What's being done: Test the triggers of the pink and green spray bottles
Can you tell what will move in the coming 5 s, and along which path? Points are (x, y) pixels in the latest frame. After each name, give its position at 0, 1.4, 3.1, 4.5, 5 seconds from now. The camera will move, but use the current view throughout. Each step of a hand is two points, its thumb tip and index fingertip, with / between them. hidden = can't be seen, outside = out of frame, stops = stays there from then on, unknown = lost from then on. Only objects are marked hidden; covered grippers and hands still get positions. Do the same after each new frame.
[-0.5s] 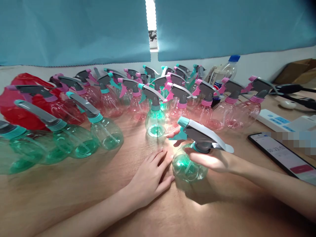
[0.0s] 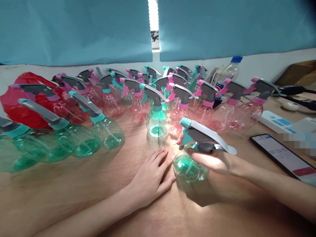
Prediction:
left hand: (175, 177)/(175, 159) (175, 179)/(175, 160) (175, 178)/(176, 160) (162, 177)/(163, 158) (143, 181)/(146, 164)
right hand: (190, 149)/(172, 143) (186, 152)/(171, 136) (191, 150)/(186, 152) (180, 154)/(178, 146) (192, 169)/(200, 154)

